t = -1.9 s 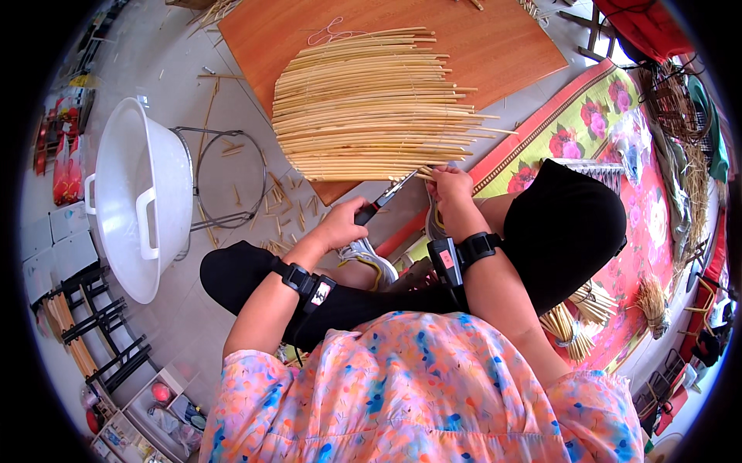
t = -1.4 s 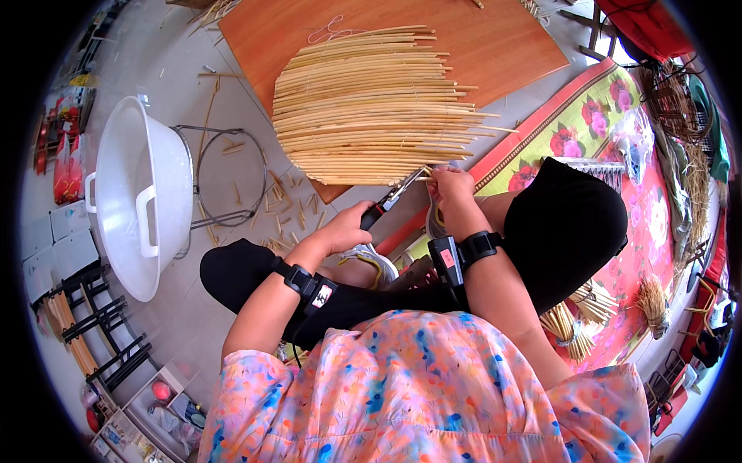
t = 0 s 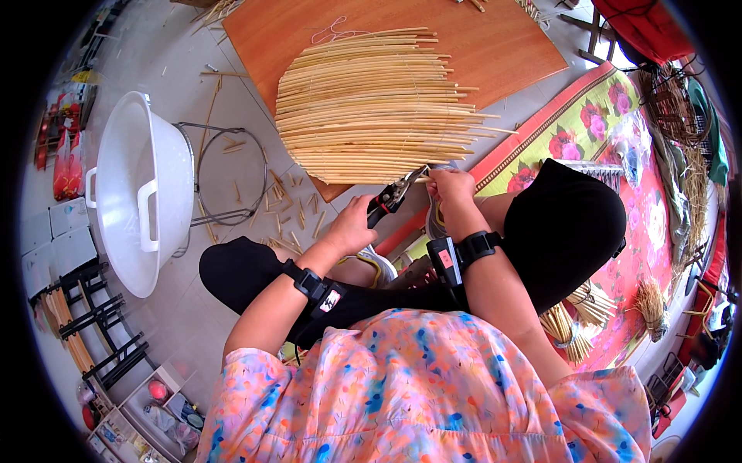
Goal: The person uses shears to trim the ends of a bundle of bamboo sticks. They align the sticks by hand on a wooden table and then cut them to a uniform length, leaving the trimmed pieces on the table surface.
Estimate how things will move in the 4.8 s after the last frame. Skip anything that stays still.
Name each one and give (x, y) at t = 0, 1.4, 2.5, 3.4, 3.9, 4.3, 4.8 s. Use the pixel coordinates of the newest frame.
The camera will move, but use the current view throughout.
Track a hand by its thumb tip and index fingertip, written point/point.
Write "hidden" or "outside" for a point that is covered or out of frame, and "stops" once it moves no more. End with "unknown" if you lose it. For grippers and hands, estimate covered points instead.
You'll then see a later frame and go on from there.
black-handled shears: (391, 198) (402, 203) (403, 199) (402, 197) (400, 199) (400, 205) (409, 198)
left hand: (371, 229)/(374, 197) (388, 242)/(395, 208) (392, 231)/(396, 195) (391, 229)/(394, 197) (390, 228)/(392, 200) (389, 243)/(394, 213) (401, 233)/(408, 206)
right hand: (430, 170)/(434, 173) (447, 148)/(448, 149) (445, 147)/(448, 150) (454, 145)/(454, 149) (449, 146)/(451, 149) stops

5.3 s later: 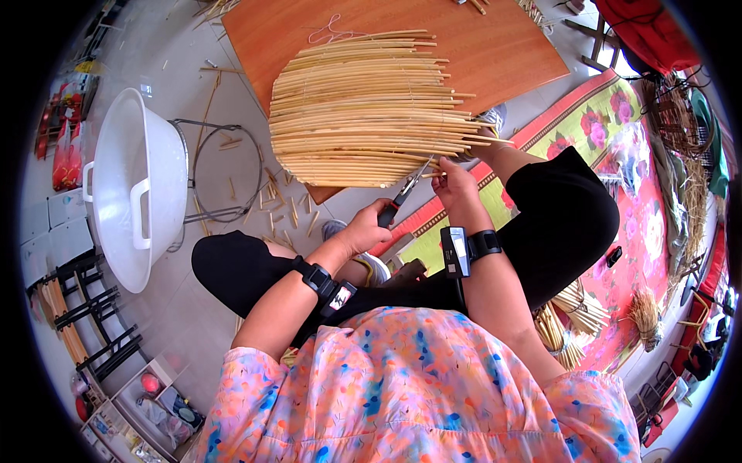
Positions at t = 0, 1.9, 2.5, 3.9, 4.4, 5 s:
round mat of tied bamboo sticks: (366, 110) (361, 119) (361, 118) (358, 120) stops
right hand: (441, 156)/(439, 159) (444, 155)/(445, 157) (451, 146)/(452, 149) (444, 151)/(443, 158) (450, 140)/(448, 146) (449, 142)/(450, 146)

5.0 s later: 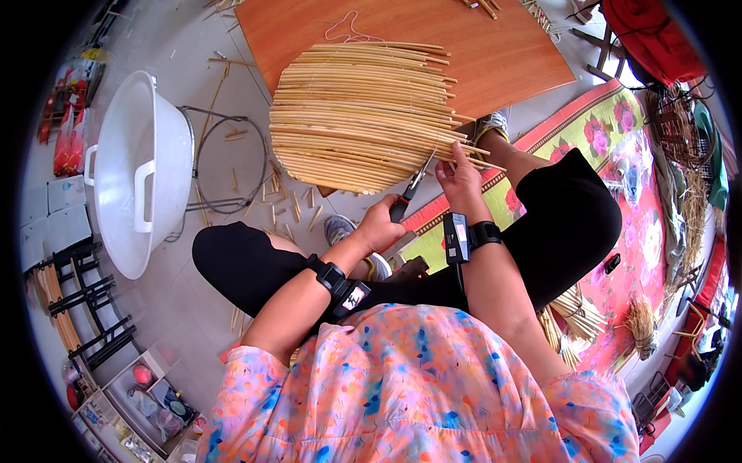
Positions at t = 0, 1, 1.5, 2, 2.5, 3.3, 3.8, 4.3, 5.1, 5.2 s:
bunch of bamboo stick offcuts: hidden (463, 163) (463, 156) (464, 155) (462, 160) (459, 153) (460, 149) (463, 148) stops
right hand: (456, 142)/(456, 146) (441, 153)/(440, 160) (447, 147)/(450, 151) (448, 148)/(450, 151) (450, 145)/(448, 155) stops

